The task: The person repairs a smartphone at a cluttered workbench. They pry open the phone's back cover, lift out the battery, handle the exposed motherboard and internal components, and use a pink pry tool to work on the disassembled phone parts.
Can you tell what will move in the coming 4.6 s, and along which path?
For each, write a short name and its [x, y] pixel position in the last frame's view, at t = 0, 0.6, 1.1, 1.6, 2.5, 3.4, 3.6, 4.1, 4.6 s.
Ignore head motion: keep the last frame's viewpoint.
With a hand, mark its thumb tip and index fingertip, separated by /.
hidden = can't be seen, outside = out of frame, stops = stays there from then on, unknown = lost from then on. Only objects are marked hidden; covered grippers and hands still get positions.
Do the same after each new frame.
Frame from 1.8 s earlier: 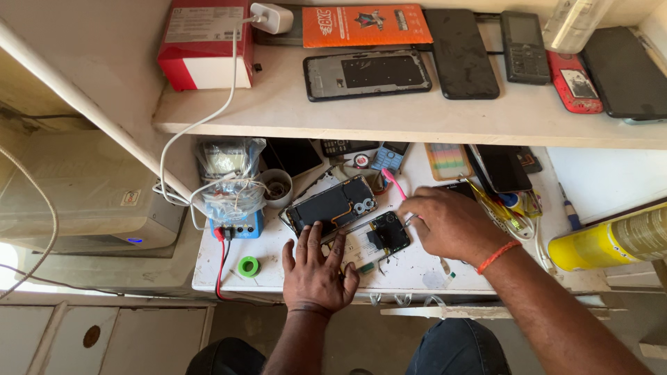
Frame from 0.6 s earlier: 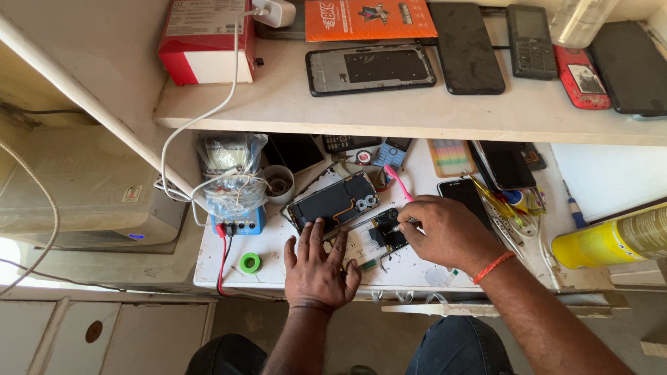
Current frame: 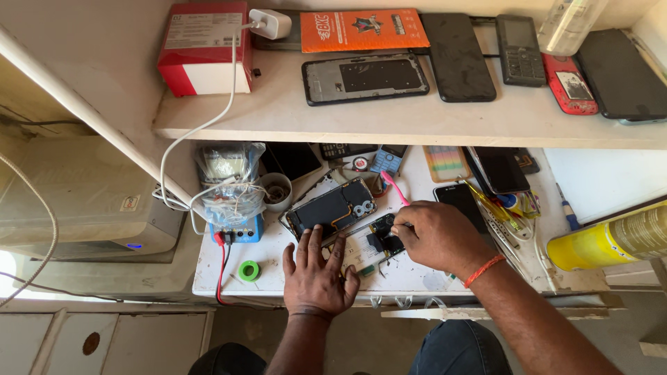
right hand: [396, 231]/[400, 228] [397, 231]/[400, 227] [397, 232]/[399, 228] [394, 232]/[400, 232] [391, 237]/[391, 231] [397, 230]/[390, 221] [391, 234]/[392, 220] [396, 234]/[380, 223] [390, 223]/[391, 198]

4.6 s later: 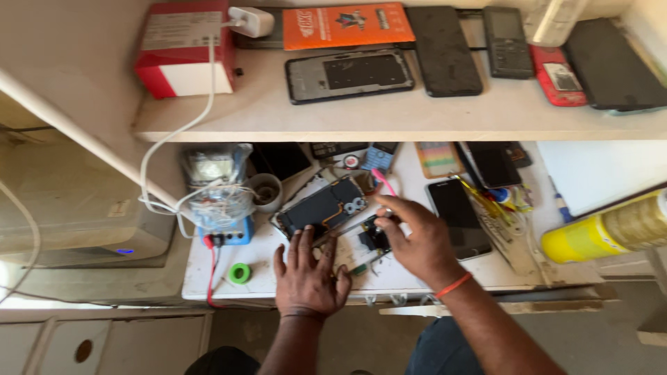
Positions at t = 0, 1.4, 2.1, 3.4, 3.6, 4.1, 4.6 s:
slim silver screwdriver: [387, 216] [393, 217] [398, 220] [421, 216] [418, 227] hidden hidden
right hand: [380, 221]/[380, 196] [379, 229]/[385, 190] [385, 231]/[391, 191] [423, 218]/[429, 212] [422, 225]/[424, 219] [365, 255]/[387, 229] [381, 238]/[389, 239]

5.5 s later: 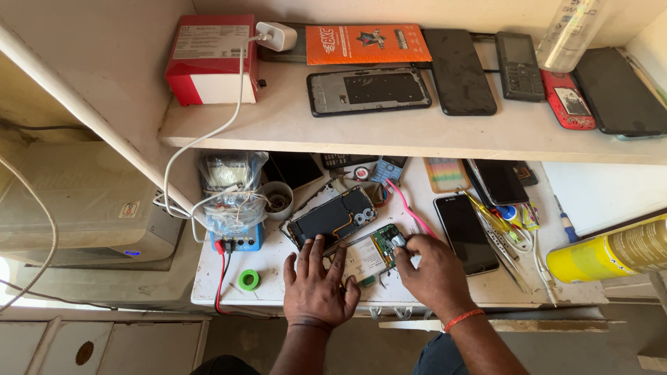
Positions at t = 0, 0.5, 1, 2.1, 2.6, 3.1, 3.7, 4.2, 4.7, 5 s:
black phone back housing with camera rings: [331, 219] [331, 219] [331, 219] [331, 219] [331, 219] [331, 219] [337, 219] [341, 224] [360, 243] [354, 218]
small black motherboard cover: [397, 244] [395, 245] [414, 232] stops
left hand: [350, 279]/[340, 242] [351, 278]/[341, 242] [351, 279]/[340, 242] [351, 278]/[341, 243] [352, 279]/[342, 243] [352, 280]/[343, 241] [338, 243]/[324, 187] [332, 242]/[332, 201] [348, 261]/[357, 248] [347, 234]/[346, 226]
right hand: [396, 250]/[408, 252] [396, 255]/[408, 256] [413, 245]/[423, 247] [408, 247]/[423, 247] [430, 260]/[444, 238] [445, 246]/[458, 224] stops

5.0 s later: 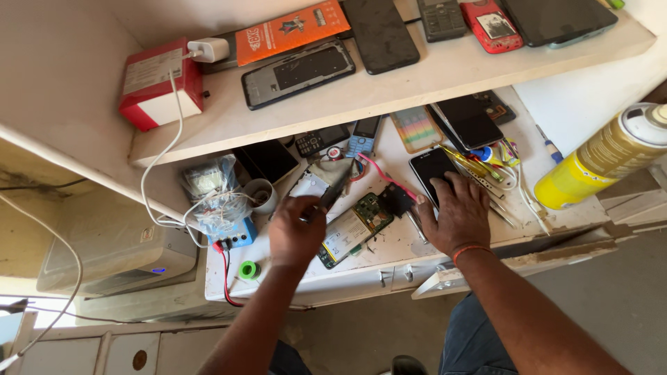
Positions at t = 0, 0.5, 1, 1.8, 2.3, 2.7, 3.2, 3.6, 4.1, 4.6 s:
black phone back housing with camera rings: [328, 195] [326, 187] [333, 203] [327, 220] [329, 218] [343, 207] [352, 214] [349, 214] [348, 205] [346, 205]
left hand: [321, 210]/[319, 203] [317, 198]/[312, 189] [324, 217]/[321, 203] [316, 220]/[310, 209] [332, 226]/[311, 204] [335, 222]/[325, 215] [336, 231]/[335, 223] [335, 228]/[333, 219] [336, 218]/[334, 211] [339, 215]/[328, 204]

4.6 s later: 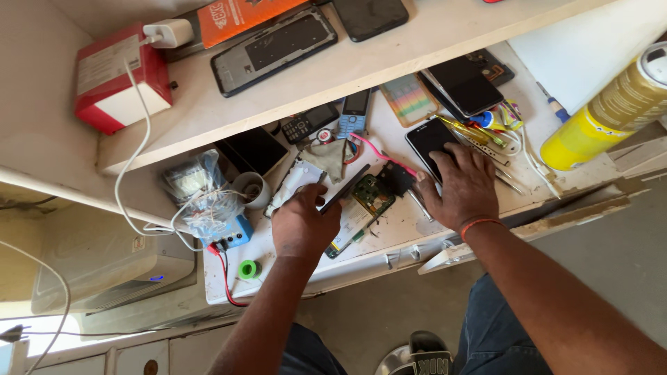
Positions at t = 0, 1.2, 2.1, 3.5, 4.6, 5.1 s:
black phone back housing with camera rings: [343, 191] [332, 188] [342, 191] [322, 184] stops
left hand: [337, 202]/[324, 192] [322, 207]/[313, 200] [320, 216]/[289, 212] [361, 241]/[348, 205] stops
right hand: [423, 178]/[432, 154] [353, 208]/[349, 198] [378, 204]/[365, 202] [374, 202]/[360, 198] [364, 226]/[359, 204] [364, 223]/[359, 204]

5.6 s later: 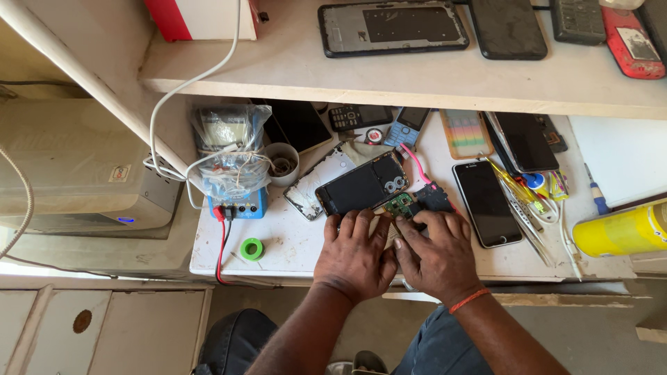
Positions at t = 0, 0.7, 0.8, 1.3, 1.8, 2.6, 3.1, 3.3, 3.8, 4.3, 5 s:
right hand: [399, 240]/[399, 218] [398, 244]/[400, 221] [398, 243]/[400, 220] [405, 237]/[403, 219] [413, 236]/[404, 219] [407, 237]/[403, 221] [409, 228]/[411, 226] [410, 228]/[407, 224] [415, 236]/[405, 220] stops

